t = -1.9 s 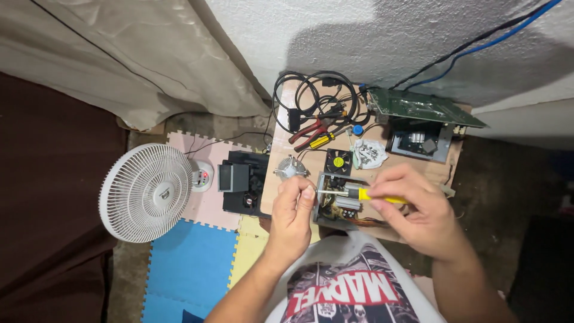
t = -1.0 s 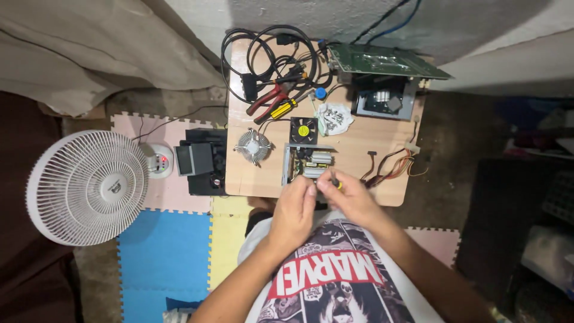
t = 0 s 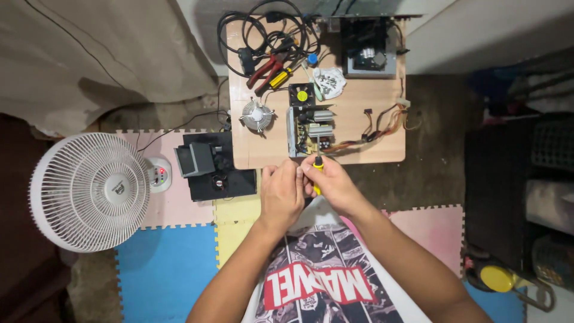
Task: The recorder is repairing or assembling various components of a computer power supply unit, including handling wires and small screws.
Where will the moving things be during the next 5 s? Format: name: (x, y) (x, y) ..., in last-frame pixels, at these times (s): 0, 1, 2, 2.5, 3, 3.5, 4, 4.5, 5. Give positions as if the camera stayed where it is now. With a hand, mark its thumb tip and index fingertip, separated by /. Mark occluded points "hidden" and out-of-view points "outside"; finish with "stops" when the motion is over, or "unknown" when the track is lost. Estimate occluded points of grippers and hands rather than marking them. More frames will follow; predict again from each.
yellow-handled screwdriver with black collar: (318, 169) (389, 144) (385, 118) (297, 148) (330, 127) (358, 109) (382, 101) (375, 95) (368, 91)
left hand: (301, 170)/(298, 176) (356, 147)/(353, 157) (319, 148)/(324, 150) (275, 151)/(273, 152) (281, 146)/(280, 143) (333, 140)/(335, 132) (360, 122)/(357, 117) (333, 116)/(335, 101) (302, 154)/(290, 138)
right hand: (306, 166)/(305, 172) (361, 154)/(360, 153) (364, 139)/(363, 136) (297, 176)/(297, 168) (279, 171)/(280, 164) (352, 118)/(356, 113) (374, 114)/(375, 103) (371, 110)/(375, 96) (322, 154)/(320, 142)

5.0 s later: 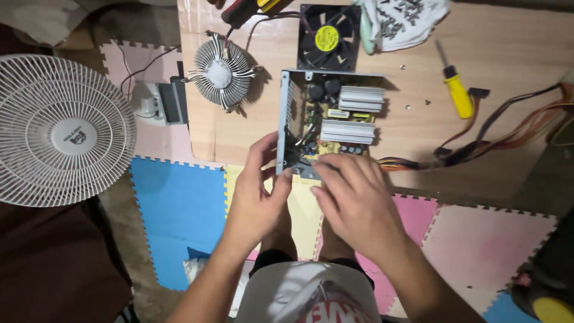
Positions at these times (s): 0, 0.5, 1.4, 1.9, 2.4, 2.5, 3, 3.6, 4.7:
open power supply unit with wires: (330, 124) (330, 128) (335, 133) (338, 134) (338, 139) (337, 139) (341, 137) (342, 132) (337, 133)
small silver nut: (408, 107) (408, 107) (408, 107) (408, 107) (408, 107) (408, 107) (408, 107) (408, 107) (422, 117)
left hand: (287, 171)/(274, 134) (286, 183)/(273, 153) (284, 189)/(267, 161) (300, 189)/(298, 156) (289, 188)/(306, 141) (288, 186)/(302, 142) (292, 190)/(282, 156) (291, 190)/(288, 163) (343, 204)/(353, 182)
right hand: (318, 187)/(320, 163) (313, 194)/(305, 166) (319, 176)/(318, 170) (340, 186)/(326, 175) (341, 193)/(328, 172) (343, 204)/(325, 176) (326, 167)/(325, 162) (326, 170)/(327, 171) (425, 125)/(425, 115)

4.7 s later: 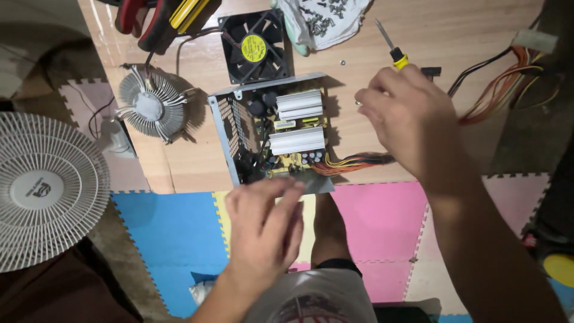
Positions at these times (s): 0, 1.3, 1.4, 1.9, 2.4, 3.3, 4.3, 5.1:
open power supply unit with wires: (274, 135) (269, 147) (271, 151) (280, 139) (280, 139) (281, 161) (284, 175) (303, 170)
left hand: (296, 207)/(296, 183) (223, 185)/(244, 164) (231, 187)/(247, 165) (209, 181)/(202, 180) (197, 199)/(191, 184) (181, 211)/(173, 195) (205, 217)/(181, 186) (232, 225)/(223, 195)
right hand: (367, 109)/(363, 99) (372, 113)/(371, 114) (370, 114)/(372, 114) (363, 128)/(368, 124) (261, 218)/(253, 210) (247, 226)/(251, 204) (239, 235)/(244, 208) (254, 239)/(262, 212)

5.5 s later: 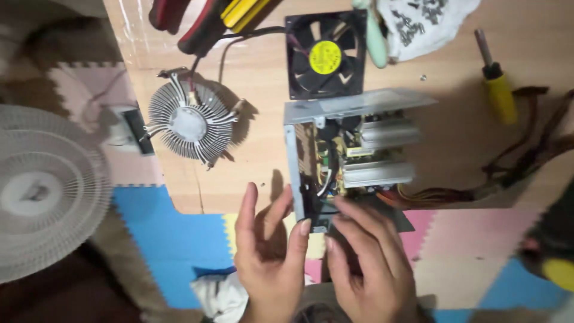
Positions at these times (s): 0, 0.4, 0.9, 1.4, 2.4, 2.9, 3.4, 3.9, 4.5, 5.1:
open power supply unit with wires: (348, 163) (359, 167) (362, 174) (367, 175) (378, 172) (368, 162) (376, 152) (371, 169) stops
white cloth holding screws: (422, 22) (422, 22) (422, 22) (422, 22) (422, 22) (422, 22) (422, 22) (422, 22) (419, 4) (414, 9)
left hand: (301, 228)/(249, 190) (320, 235)/(272, 200) (321, 237)/(278, 204) (324, 241)/(280, 205) (320, 228)/(299, 198) (319, 200)/(290, 168) (310, 202)/(302, 177) (472, 55)/(484, 6) (397, 40)/(427, 2) (379, 79)/(394, 32)
right hand: (328, 238)/(340, 211) (358, 257)/(356, 220) (344, 255)/(342, 213) (348, 262)/(342, 215) (369, 248)/(356, 210) (375, 241)/(361, 208) (387, 243)/(373, 206) (510, 208)/(490, 184) outside/(537, 171) (476, 56)/(464, 23)

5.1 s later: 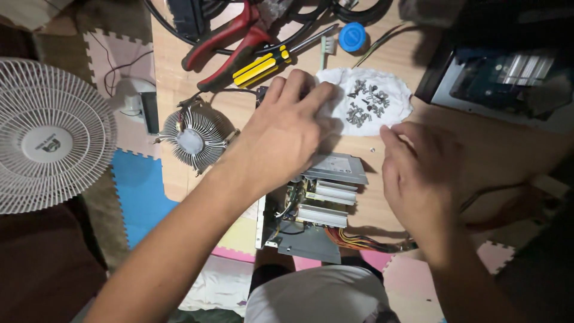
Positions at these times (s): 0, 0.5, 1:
left hand: (315, 153)/(330, 125) (327, 163)/(342, 132) (330, 161)/(332, 131)
right hand: (390, 155)/(383, 132) (390, 142)/(382, 118) (397, 125)/(396, 108)

